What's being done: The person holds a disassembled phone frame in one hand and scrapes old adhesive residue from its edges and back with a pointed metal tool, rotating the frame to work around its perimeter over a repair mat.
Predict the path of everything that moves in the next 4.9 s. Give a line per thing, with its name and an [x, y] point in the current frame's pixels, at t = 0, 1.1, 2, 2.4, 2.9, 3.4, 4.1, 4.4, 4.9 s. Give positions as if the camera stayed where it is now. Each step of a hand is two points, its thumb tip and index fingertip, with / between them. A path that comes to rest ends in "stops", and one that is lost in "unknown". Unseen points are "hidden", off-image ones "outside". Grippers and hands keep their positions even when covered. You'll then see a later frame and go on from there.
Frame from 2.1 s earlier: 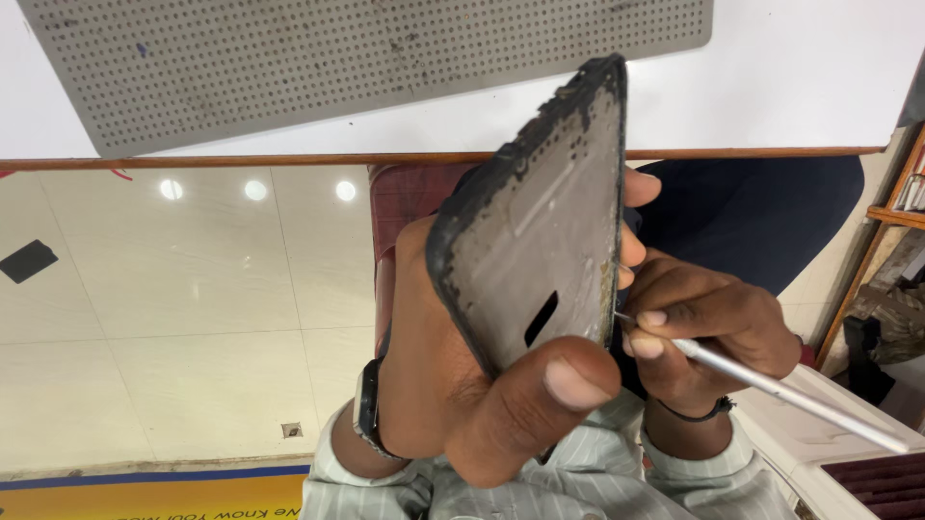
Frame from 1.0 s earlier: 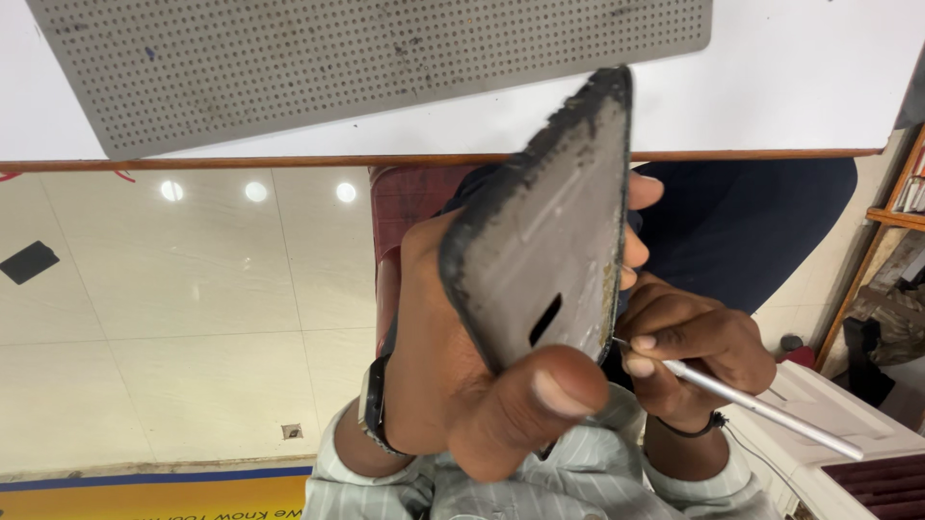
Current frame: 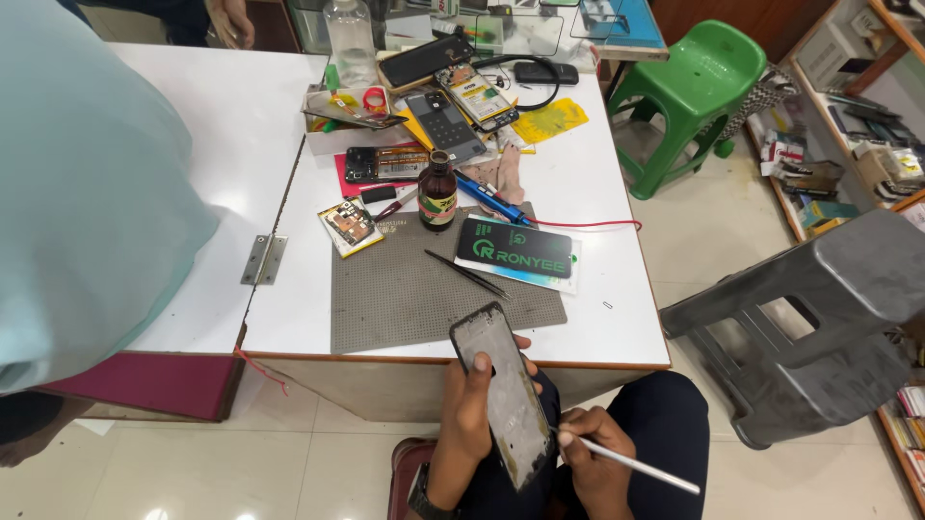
grey phone frame with black rim: [504, 394] [284, 456] [371, 286] [394, 277] stops
silver craft knife: [629, 461] [546, 397] [633, 342] [538, 317] [530, 303] stops
left hand: [477, 351]/[522, 344] [198, 467]/[277, 388] [320, 276]/[368, 240] [379, 260]/[408, 246] [386, 255]/[401, 250] stops
right hand: [561, 430]/[571, 438] [535, 403]/[511, 439] [582, 327]/[571, 339] [483, 321]/[478, 307] [469, 308]/[475, 298] [476, 307]/[482, 296] [467, 319]/[467, 307] [467, 319]/[469, 310] [470, 321]/[469, 315]

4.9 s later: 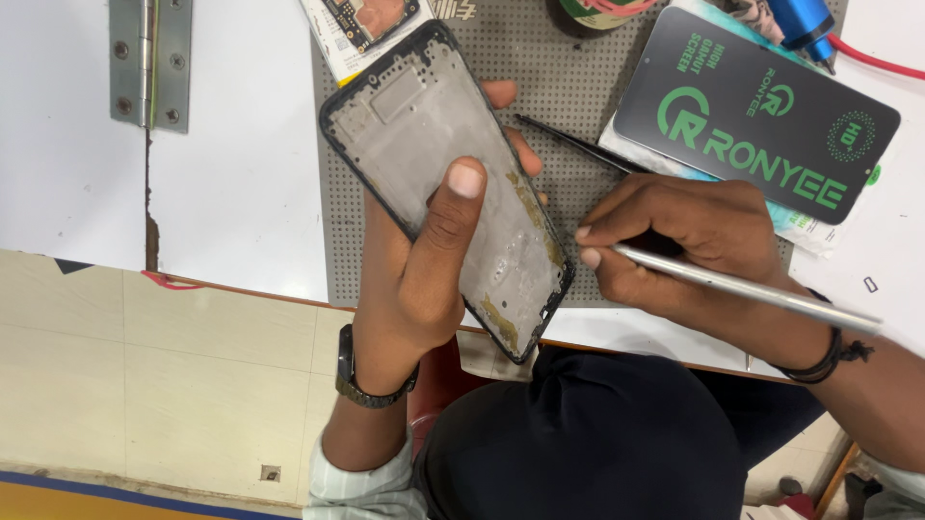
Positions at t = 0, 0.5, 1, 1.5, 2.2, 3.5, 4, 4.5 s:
silver craft knife: [730, 283] [737, 281] [731, 301] [738, 310] [741, 305] [736, 317] stops
left hand: [462, 166]/[492, 106] [478, 186]/[495, 114] [480, 175]/[492, 108] stops
right hand: [589, 259]/[592, 246] [593, 269]/[599, 256] [593, 275]/[603, 259] [599, 282]/[609, 272] [598, 278]/[612, 262] [598, 280]/[617, 270] stops

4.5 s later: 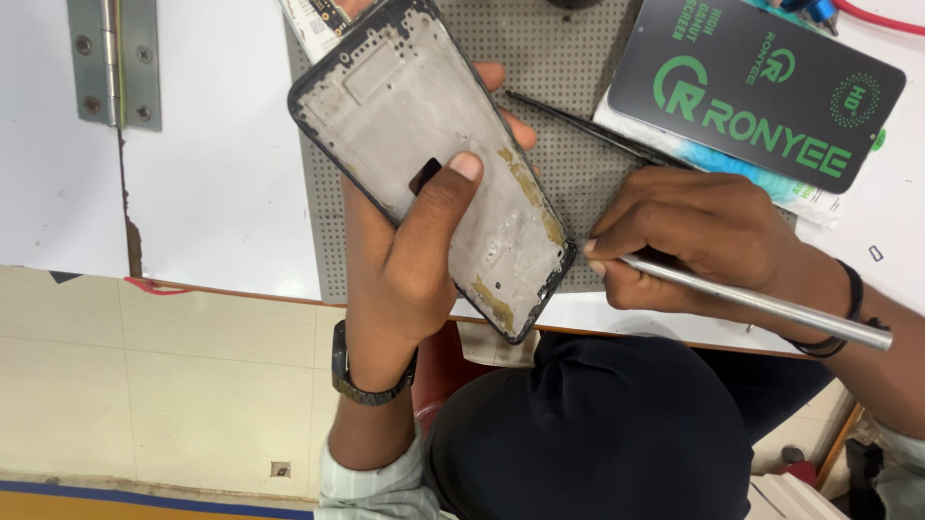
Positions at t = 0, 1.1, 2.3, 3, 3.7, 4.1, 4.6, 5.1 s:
grey phone frame with black rim: [435, 168] [488, 343] [493, 344] [487, 341] [500, 346] stops
silver craft knife: [736, 293] [693, 300] [694, 296] [700, 297] [715, 300] [687, 307] [682, 313] [699, 295]
left hand: [465, 161]/[473, 87] [657, 417]/[465, 250] [629, 382]/[440, 257] [635, 372]/[420, 286] [531, 355]/[462, 297] [536, 332]/[470, 293] [534, 336]/[467, 289] [594, 370]/[464, 299]
right hand: [601, 268]/[612, 255] [574, 277]/[592, 238] [572, 275]/[591, 240] [576, 247]/[605, 222] [588, 230]/[619, 210] [564, 291]/[586, 253] [561, 288]/[586, 258] [587, 238]/[615, 216]

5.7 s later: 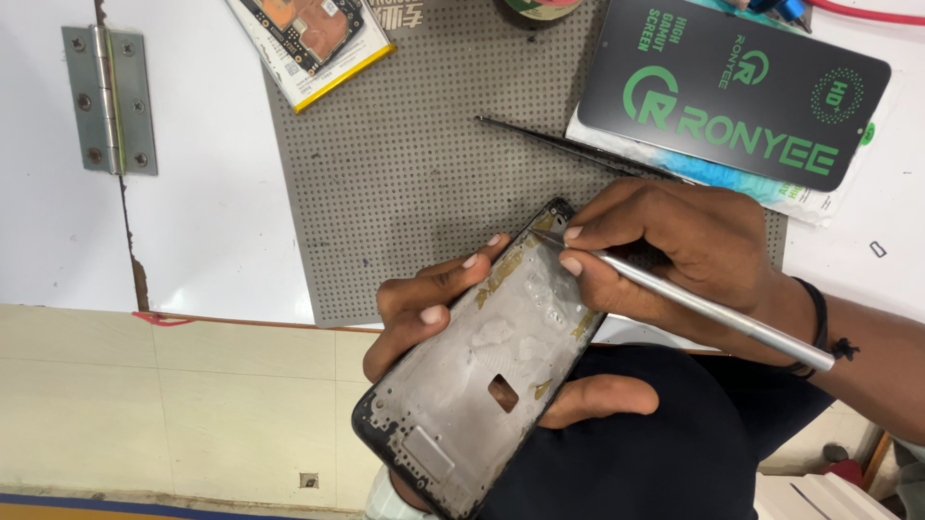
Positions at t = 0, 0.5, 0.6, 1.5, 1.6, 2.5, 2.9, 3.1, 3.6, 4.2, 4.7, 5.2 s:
grey phone frame with black rim: [483, 360] [483, 359] [484, 360] [489, 363] [488, 363] [468, 364] [434, 278] [429, 214] [437, 203] stops
silver craft knife: [685, 299] [688, 303] [696, 296] [697, 294] [695, 295] [730, 290] [740, 269] [744, 263] [739, 262] [752, 260] [734, 274] [754, 269]
left hand: [542, 370]/[446, 308] [561, 389]/[444, 312] [582, 401]/[445, 316] [646, 394]/[474, 307] [641, 399]/[466, 311] [588, 443]/[406, 262] [453, 274]/[373, 169] [439, 181]/[408, 95] [455, 170]/[456, 99] [452, 178]/[465, 103] [456, 175]/[457, 101] [459, 179]/[453, 96]
right hand: [566, 264]/[587, 240] [567, 259]/[592, 235] [570, 246]/[599, 225] [571, 258]/[595, 232] [570, 257]/[593, 232] [590, 241]/[612, 219] [593, 257]/[600, 229] [600, 262]/[603, 244] [605, 261]/[603, 246] [607, 255]/[612, 247] [606, 266]/[606, 256] [615, 277]/[611, 266]

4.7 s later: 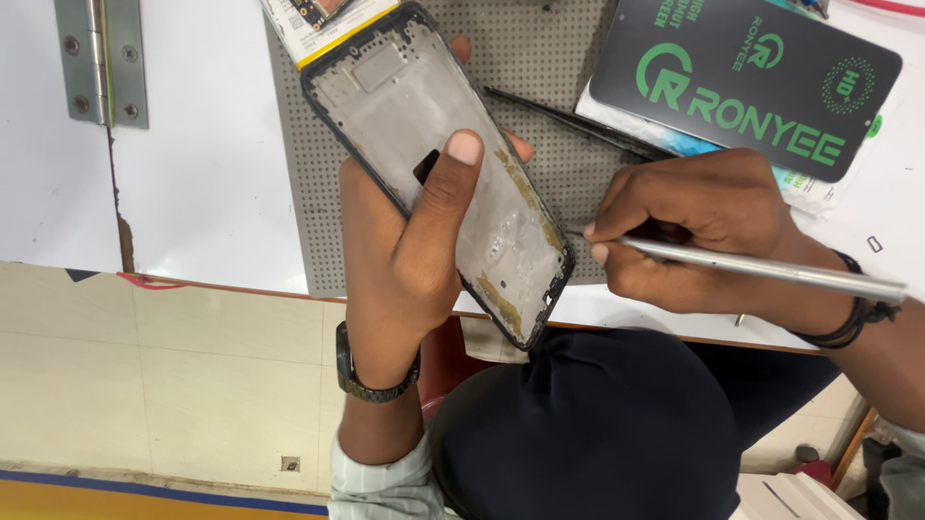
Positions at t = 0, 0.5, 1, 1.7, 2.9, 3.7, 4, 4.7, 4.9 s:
grey phone frame with black rim: [441, 173] [442, 175] [444, 174] [443, 174] [447, 125] [448, 112] [445, 111] [448, 114] [452, 109]
silver craft knife: [734, 261] [754, 257] [745, 250] [741, 248] [720, 254] [714, 247] [718, 254] [706, 264] [701, 257]
left hand: [463, 140]/[466, 68] [466, 146]/[463, 63] [478, 151]/[469, 67] [481, 161]/[470, 62] [354, 93]/outside [373, 16]/[538, 11] [366, 15]/[525, 21] [346, 3]/[507, 11] outside/[513, 2]
right hand: [605, 251]/[607, 240] [614, 261]/[611, 250] [615, 254]/[614, 245] [617, 262]/[616, 250] [594, 240]/[594, 225] [589, 241]/[591, 225] [595, 249]/[592, 233] [588, 243]/[590, 233] [580, 241]/[585, 219]

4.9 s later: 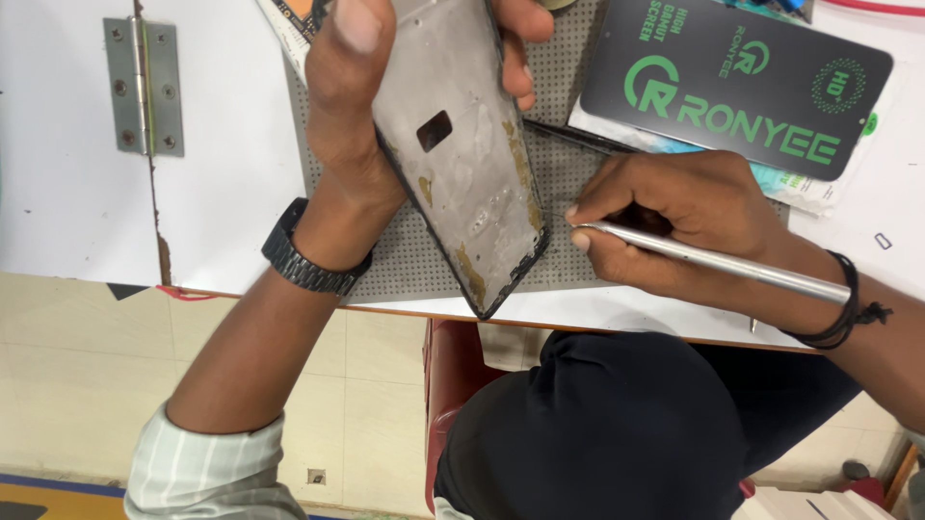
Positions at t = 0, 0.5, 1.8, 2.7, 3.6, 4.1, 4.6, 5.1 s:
grey phone frame with black rim: [449, 127] [450, 128] [452, 151] [471, 157] [461, 159] [454, 159] [446, 157] [409, 178]
silver craft knife: [702, 259] [709, 243] [732, 205] [718, 205] [732, 259] [732, 297] [739, 267] [718, 277]
left hand: [350, 32]/[503, 28] [324, 94]/[502, 36] [309, 139]/[536, 53] [388, 150]/[550, 61] [348, 152]/[534, 56] [230, 114]/[407, 30] [338, 149]/[464, 105] [372, 203]/[433, 89]
right hand: [583, 247]/[588, 226] [579, 231]/[589, 212] [611, 187]/[623, 159] [612, 182]/[626, 155] [592, 233]/[615, 224] [591, 262]/[613, 249] [614, 249]/[628, 232] [583, 247]/[595, 221]

